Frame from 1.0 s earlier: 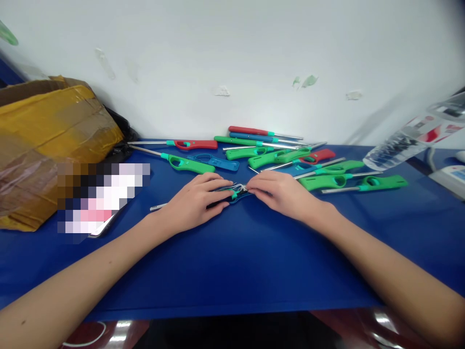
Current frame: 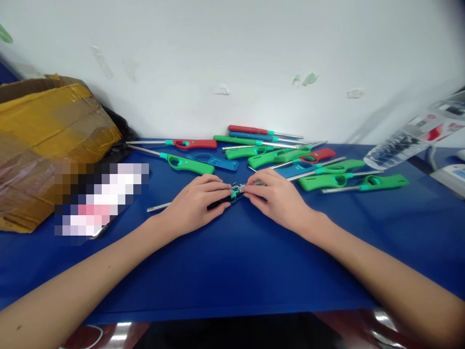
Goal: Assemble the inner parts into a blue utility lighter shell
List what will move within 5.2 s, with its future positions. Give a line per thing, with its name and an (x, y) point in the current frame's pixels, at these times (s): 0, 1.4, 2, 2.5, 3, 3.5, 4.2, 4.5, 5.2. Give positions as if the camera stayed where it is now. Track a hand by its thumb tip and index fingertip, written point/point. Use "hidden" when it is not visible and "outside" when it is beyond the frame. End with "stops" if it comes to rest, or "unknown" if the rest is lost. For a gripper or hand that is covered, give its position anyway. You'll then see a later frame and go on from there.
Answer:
left hand: (228, 204)/(237, 194) (224, 206)/(232, 188) (210, 204)/(220, 193) (212, 206)/(222, 194) (204, 202)/(215, 197) (204, 201)/(217, 196) (205, 200)/(210, 202) (206, 198)/(210, 199) (209, 198)/(212, 197)
right hand: (248, 192)/(242, 194) (248, 197)/(239, 196) (249, 201)/(235, 197) (250, 205)/(239, 202) (250, 203)/(241, 201) (250, 203)/(241, 202) (250, 204)/(241, 204) stops

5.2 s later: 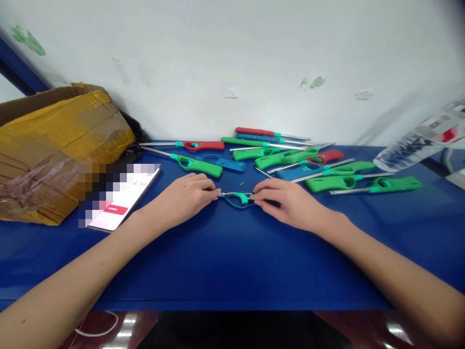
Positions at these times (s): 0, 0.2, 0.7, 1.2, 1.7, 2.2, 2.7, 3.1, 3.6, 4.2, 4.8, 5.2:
blue utility lighter body with inner parts and metal nozzle: (238, 198) (238, 198) (246, 198) (247, 190) (242, 192) (240, 193) (237, 195) (236, 196) (236, 197) (235, 197) (228, 194) (232, 192)
left hand: (218, 197)/(221, 196) (221, 200)/(223, 194) (234, 230)/(247, 195) unknown
right hand: (260, 202)/(252, 204) (260, 202)/(252, 203) (270, 200)/(260, 186) (267, 192)/(259, 189) (268, 195)/(262, 191) (269, 196)/(267, 190) (270, 201)/(267, 193) (268, 203)/(263, 191) (257, 209)/(246, 197) (259, 206)/(248, 193) (255, 203)/(250, 187) (257, 202)/(255, 183)

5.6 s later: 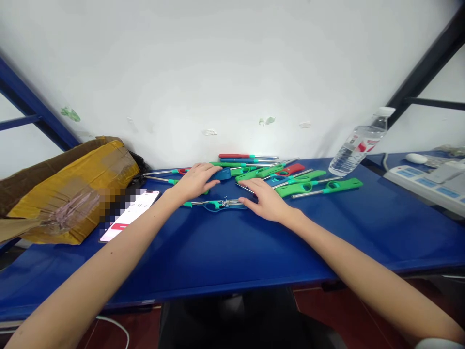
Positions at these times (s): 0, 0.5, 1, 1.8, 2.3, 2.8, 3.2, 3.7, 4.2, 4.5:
blue lighter shell cover half: (221, 174) (204, 182) (209, 187) (195, 191) (188, 193) (199, 182) (224, 191) (218, 202) stops
left hand: (219, 182)/(223, 170) (203, 189)/(204, 175) (205, 197)/(205, 184) (213, 200)/(216, 184) (184, 186)/(187, 177) (179, 178)/(182, 170) (203, 210)/(204, 197) (197, 210)/(199, 199) (191, 209)/(194, 207) (199, 208)/(205, 201)
right hand: (240, 200)/(236, 185) (215, 195)/(213, 179) (226, 185)/(228, 167) (229, 185)/(225, 184) (189, 206)/(196, 196) (209, 191)/(210, 182) (237, 198)/(229, 186) (231, 206)/(223, 196) (228, 210)/(219, 200) (228, 210)/(218, 203)

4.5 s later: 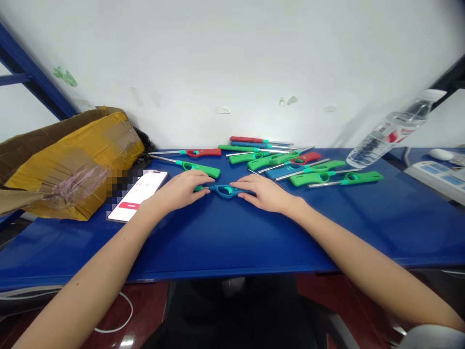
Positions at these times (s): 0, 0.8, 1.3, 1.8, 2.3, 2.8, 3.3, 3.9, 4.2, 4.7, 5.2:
blue utility lighter body with inner parts and metal nozzle: (225, 191) (228, 191) (231, 194) (233, 192) (232, 191) (234, 185) (234, 186) (230, 188) (227, 184) (229, 189) (234, 190)
blue lighter shell cover half: (228, 189) (228, 188) (233, 191) (235, 190) (233, 190) (236, 184) (236, 186) (232, 187) (230, 183) (232, 186) (238, 188)
left hand: (209, 191)/(215, 184) (220, 192)/(222, 187) (225, 195)/(220, 189) (226, 195)/(229, 189) (228, 196)/(231, 191) (224, 191)/(227, 184) (223, 192)/(225, 184) (221, 194)/(221, 187) (217, 190)/(219, 180) (219, 194)/(223, 191) (226, 198)/(231, 187)
right hand: (240, 195)/(229, 187) (239, 194)/(231, 191) (240, 196)/(232, 182) (242, 196)/(239, 193) (241, 196)/(236, 188) (248, 191)/(244, 180) (247, 193)/(241, 183) (245, 193)/(239, 184) (248, 189)/(242, 181) (246, 190)/(239, 184) (248, 176)/(241, 184)

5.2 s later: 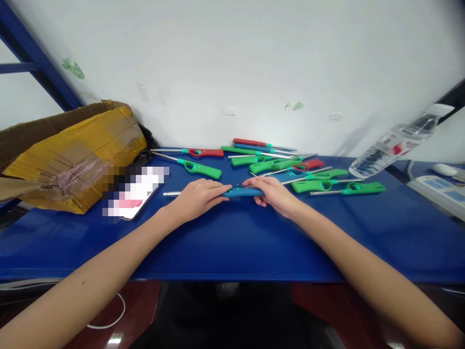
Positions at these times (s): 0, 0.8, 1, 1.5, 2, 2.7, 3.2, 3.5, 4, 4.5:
blue utility lighter body with inner parts and metal nozzle: (235, 193) (235, 193) (235, 191) (234, 193) (232, 193) (239, 197) (244, 184) (240, 184) (242, 185) (243, 187)
blue lighter shell cover half: (239, 191) (236, 192) (237, 190) (236, 191) (236, 191) (246, 199) (251, 190) (248, 191) stops
left hand: (226, 200)/(232, 189) (231, 199)/(235, 191) (231, 197)/(233, 188) (228, 198)/(232, 191) (220, 198)/(220, 191) (223, 192)/(228, 188) (216, 173)/(215, 160) (220, 166)/(224, 170) (231, 178)/(235, 183) (239, 196)/(238, 203)
right hand: (249, 180)/(242, 186) (241, 197)/(237, 191) (243, 195)/(238, 184) (243, 196)/(237, 189) (251, 196)/(245, 191) (247, 200)/(240, 199) (248, 183)/(242, 190) (248, 188)/(240, 191) (247, 187)/(246, 194) (246, 189)/(246, 199)

